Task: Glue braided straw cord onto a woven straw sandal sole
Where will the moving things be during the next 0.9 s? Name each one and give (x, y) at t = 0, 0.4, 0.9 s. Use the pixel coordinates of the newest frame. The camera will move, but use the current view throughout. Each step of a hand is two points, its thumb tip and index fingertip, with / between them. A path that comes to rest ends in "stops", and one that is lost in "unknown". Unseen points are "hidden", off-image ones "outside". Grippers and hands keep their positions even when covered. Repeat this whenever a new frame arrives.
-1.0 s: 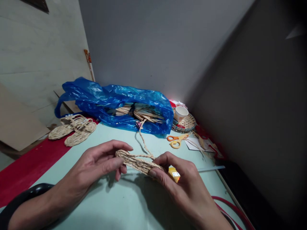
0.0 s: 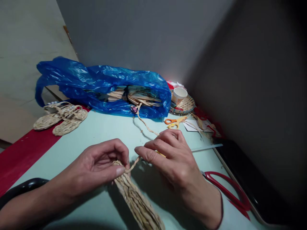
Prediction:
woven straw sandal sole: (137, 200) (147, 207) (146, 192)
braided straw cord: (149, 130) (148, 131) (144, 136)
left hand: (128, 166)/(127, 166) (128, 177)/(139, 174) (125, 167)/(132, 168)
right hand: (147, 153)/(137, 155) (147, 155)/(136, 155) (164, 139)/(153, 137)

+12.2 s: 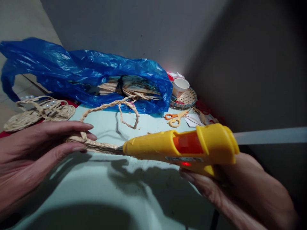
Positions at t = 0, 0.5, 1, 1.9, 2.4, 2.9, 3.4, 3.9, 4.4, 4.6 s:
woven straw sandal sole: hidden hidden (98, 129) (111, 142) (120, 155) (122, 177) (121, 182) (119, 184) (113, 174) (116, 173)
braided straw cord: (119, 103) (119, 103) (119, 103) (119, 103) (119, 103) (119, 103) (149, 132) (146, 135) (144, 131) (143, 130)
yellow hot glue gun: hidden hidden (168, 138) (117, 189) stops

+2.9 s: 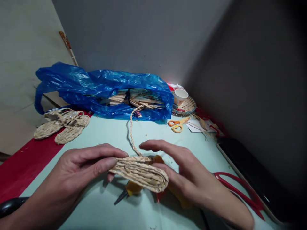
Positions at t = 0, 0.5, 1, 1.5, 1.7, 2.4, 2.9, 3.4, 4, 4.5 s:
woven straw sandal sole: (139, 173) (138, 178) (136, 180) (130, 172) (132, 171) (133, 165) (124, 179) (132, 177) (135, 172) (135, 172)
braided straw cord: (132, 141) (155, 139) (153, 142) (150, 139) (149, 137) (147, 134) (146, 135) (146, 138) stops
left hand: (120, 157)/(123, 158) (120, 163)/(125, 163) (120, 163)/(124, 166) (122, 161)/(128, 163) (124, 161)/(131, 164) (121, 149)/(132, 152) (132, 165)/(130, 172) (135, 164)/(130, 167) (136, 175)/(141, 167) (135, 176)/(139, 162)
right hand: (152, 161)/(143, 148) (161, 164)/(146, 164) (161, 173)/(147, 178) (135, 185)/(138, 178) (131, 182)/(137, 179) (145, 171)/(144, 174) (142, 178)/(135, 178) (134, 181)/(138, 178) (138, 178)/(144, 174) (140, 174)/(145, 174)

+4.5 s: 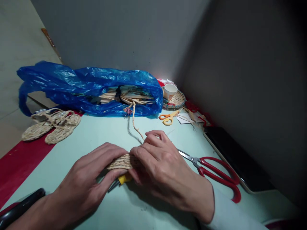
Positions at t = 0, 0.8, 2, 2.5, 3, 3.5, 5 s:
woven straw sandal sole: (126, 162) (140, 145) (131, 158) (130, 160) (132, 158) (133, 157) (139, 145)
braided straw cord: (137, 130) (138, 128) (130, 135) (130, 135) (130, 135) (129, 135) (120, 129)
left hand: (126, 166)/(130, 153) (105, 137)/(97, 154) (110, 143)/(91, 168) (113, 146)/(115, 151) (116, 149)/(117, 155) (111, 143)/(97, 165) (111, 142)/(107, 156)
right hand: (129, 163)/(136, 164) (147, 151)/(147, 148) (138, 160)/(143, 162) (139, 164)/(142, 162) (141, 162)/(142, 161) (140, 163)/(143, 159) (147, 151)/(149, 154)

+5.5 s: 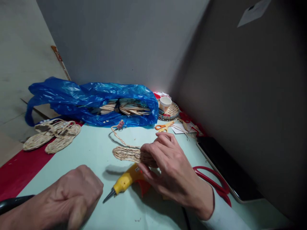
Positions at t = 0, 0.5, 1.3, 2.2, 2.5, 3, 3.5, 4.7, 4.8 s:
woven straw sandal sole: (134, 155) (130, 157) (123, 165) (125, 171) (125, 173) (125, 169) (118, 178) (125, 166) (125, 165)
braided straw cord: (119, 138) (122, 143) (123, 146) (123, 146) (124, 146) (123, 146) (121, 147) (120, 146) (119, 145)
right hand: (141, 159)/(143, 161) (140, 161)/(141, 165) (136, 165)/(135, 170) (128, 178)/(129, 170) (127, 179)/(130, 174) (134, 172)/(138, 172) (124, 177)/(122, 169) (132, 168)/(127, 160) (133, 167)/(127, 159)

